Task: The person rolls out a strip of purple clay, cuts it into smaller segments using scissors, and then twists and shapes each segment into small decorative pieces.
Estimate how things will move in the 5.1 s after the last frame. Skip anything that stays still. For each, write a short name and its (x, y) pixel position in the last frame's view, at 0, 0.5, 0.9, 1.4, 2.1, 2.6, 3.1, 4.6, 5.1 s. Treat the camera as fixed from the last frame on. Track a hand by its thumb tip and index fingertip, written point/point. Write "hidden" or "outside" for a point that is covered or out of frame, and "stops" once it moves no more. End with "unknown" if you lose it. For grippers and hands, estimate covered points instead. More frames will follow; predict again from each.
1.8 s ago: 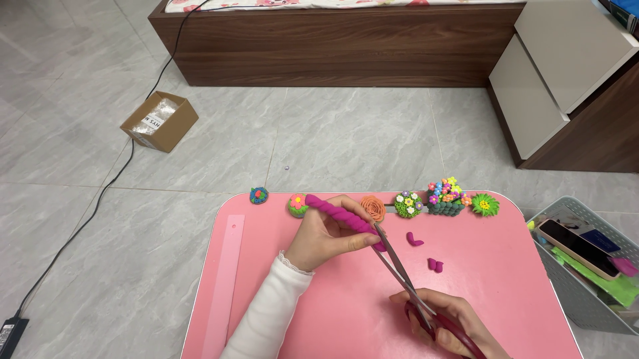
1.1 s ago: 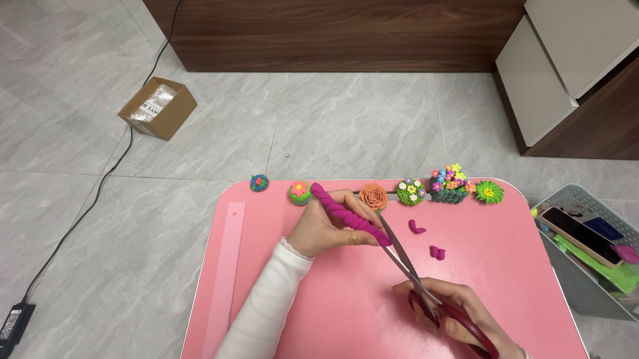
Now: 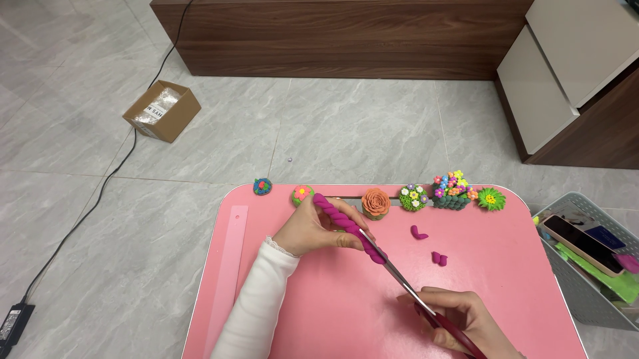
scissors with dark red handles: (415, 297) (412, 299) (411, 297) (416, 299) (414, 298) (415, 299) (413, 299) (433, 280) (421, 278)
twisted purple clay strip: (349, 226) (348, 231) (347, 229) (349, 230) (353, 233) (354, 233) (354, 235) (330, 189) (348, 208)
left hand: (358, 249)/(362, 227) (353, 254)/(361, 231) (353, 251)/(360, 225) (352, 249)/(359, 229) (354, 253)/(364, 226) (348, 242)/(355, 224) (349, 245)/(354, 227) (321, 186)/(329, 175) (345, 204)/(348, 198)
right hand: (427, 337)/(409, 311) (422, 341)/(406, 319) (419, 339)/(403, 310) (429, 339)/(406, 314) (425, 342)/(405, 311) (426, 340)/(406, 313) (424, 346)/(405, 315) (429, 325)/(425, 282) (416, 323)/(422, 271)

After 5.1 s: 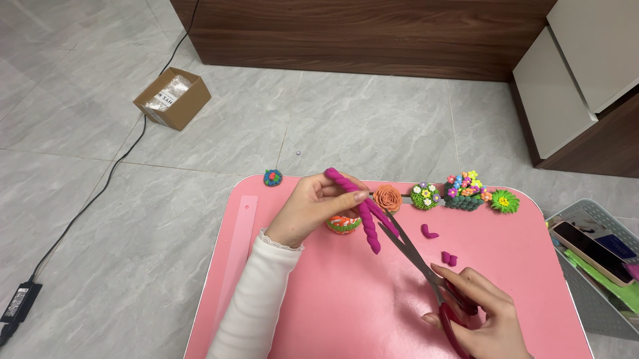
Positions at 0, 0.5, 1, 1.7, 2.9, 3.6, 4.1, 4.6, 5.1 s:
scissors with dark red handles: (430, 276) (431, 274) (463, 269) (440, 286) (433, 290) (458, 279) (498, 242) (521, 241) (531, 231)
twisted purple clay strip: (362, 201) (365, 202) (366, 194) (385, 211) (385, 227) (364, 188) (403, 225) (417, 234) (421, 222)
left hand: (360, 198)/(362, 191) (362, 200)/(364, 193) (354, 187)/(367, 183) (379, 218)/(375, 197) (380, 234)/(379, 218) (353, 180)/(363, 182) (395, 218)/(409, 213) (398, 209)/(427, 217) (409, 238)/(433, 211)
right hand: (423, 321)/(431, 269) (422, 317)/(433, 267) (454, 308)/(452, 269) (454, 329)/(432, 295) (439, 337)/(425, 300) (471, 317)/(442, 293) (456, 278)/(485, 229) (470, 264)/(486, 236) (483, 253)/(492, 228)

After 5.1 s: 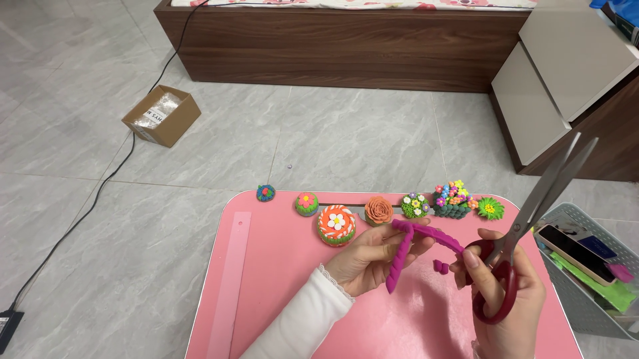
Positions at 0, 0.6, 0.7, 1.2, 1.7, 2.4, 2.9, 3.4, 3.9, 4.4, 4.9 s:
scissors with dark red handles: (513, 235) (488, 238) (481, 239) (471, 244) (471, 244) (455, 265) (435, 301) stops
twisted purple clay strip: (410, 230) (400, 219) (400, 220) (403, 220) (403, 221) (373, 191) (347, 181) (359, 192) (361, 196) stops
left hand: (400, 246)/(422, 219) (398, 223)/(405, 221) (400, 225)/(407, 224) (408, 244)/(418, 224) (412, 254)/(421, 221) (384, 220)/(384, 198) (361, 204)/(356, 181) (382, 224)/(370, 185) (383, 230)/(373, 188) (386, 233)/(374, 189) (385, 233)/(376, 192)
right hand: (470, 258)/(478, 234) (451, 267)/(455, 244) (447, 269)/(451, 246) (439, 270)/(439, 246) (439, 270)/(437, 246) (455, 293)/(431, 268) (456, 338)/(417, 319) (460, 331)/(414, 315) (451, 335)/(421, 310) (445, 333)/(420, 307) (453, 337)/(419, 312)

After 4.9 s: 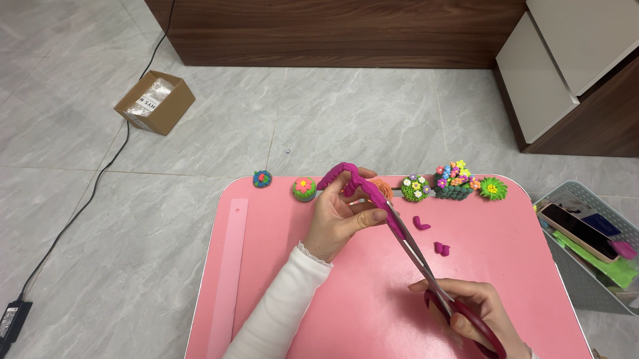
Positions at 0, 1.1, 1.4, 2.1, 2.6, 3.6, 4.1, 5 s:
scissors with dark red handles: (432, 282) (432, 280) (435, 281) (434, 283) (435, 290) (426, 291) (426, 291) (461, 288)
twisted purple clay strip: (358, 181) (359, 180) (359, 186) (363, 190) (360, 204) (360, 218) (361, 213) (335, 176)
left hand: (382, 219)/(372, 177) (374, 208)/(372, 183) (372, 207)/(368, 187) (377, 219)/(371, 195) (369, 225)/(370, 209) (369, 242)/(367, 226) (359, 228)/(367, 213) (339, 185)/(343, 171)
right hand: (452, 320)/(418, 296) (438, 323)/(420, 291) (449, 320)/(422, 294) (443, 323)/(421, 292) (457, 331)/(421, 306) (439, 332)/(416, 302) (433, 335)/(420, 298) (494, 332)/(447, 310)

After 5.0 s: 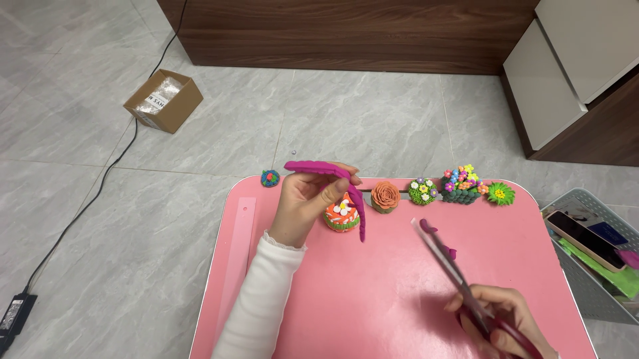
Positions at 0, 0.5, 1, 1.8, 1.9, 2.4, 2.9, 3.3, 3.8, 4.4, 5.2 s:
scissors with dark red handles: (466, 292) (493, 233) (492, 219) (473, 208) (472, 208) (458, 218) (441, 224) (462, 272) (445, 287) (439, 282) (435, 283)
twisted purple clay strip: (343, 177) (410, 217) (429, 221) (439, 225) (436, 224) (429, 227) (421, 221) (379, 184) stops
left hand: (347, 187)/(351, 172) (420, 237)/(434, 213) (419, 237)/(435, 212) (442, 247)/(468, 261) (441, 243)/(464, 264) (442, 249)/(463, 255) (419, 231)/(436, 225) (377, 196)/(390, 174) (371, 192)/(380, 173) (378, 199)/(386, 179) (378, 200)/(385, 179)
right hand: (501, 338)/(452, 315) (446, 286)/(451, 244) (425, 252)/(448, 222) (443, 238)/(468, 202) (445, 240)/(471, 203) (455, 254)/(462, 212) (434, 261)/(449, 223) (475, 306)/(441, 272) (484, 327)/(422, 295) (473, 320)/(417, 291) (461, 321)/(415, 291)

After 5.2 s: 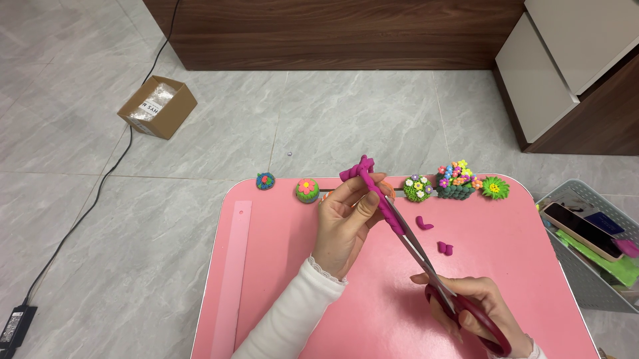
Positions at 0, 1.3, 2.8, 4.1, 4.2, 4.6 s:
scissors with dark red handles: (434, 279) (434, 277) (358, 332) stops
twisted purple clay strip: (370, 184) (382, 191) (379, 187) (399, 204) (401, 207) (403, 213)
left hand: (373, 198)/(381, 177) (388, 207)/(392, 183) (380, 199)/(390, 183) (383, 223)/(390, 205) (387, 228)/(391, 207) (392, 223)/(392, 203)
right hand: (461, 316)/(415, 288) (454, 311)/(414, 283) (382, 347)/(368, 323) (418, 226)/(422, 200) (409, 232)/(414, 201) (410, 230)/(408, 214)

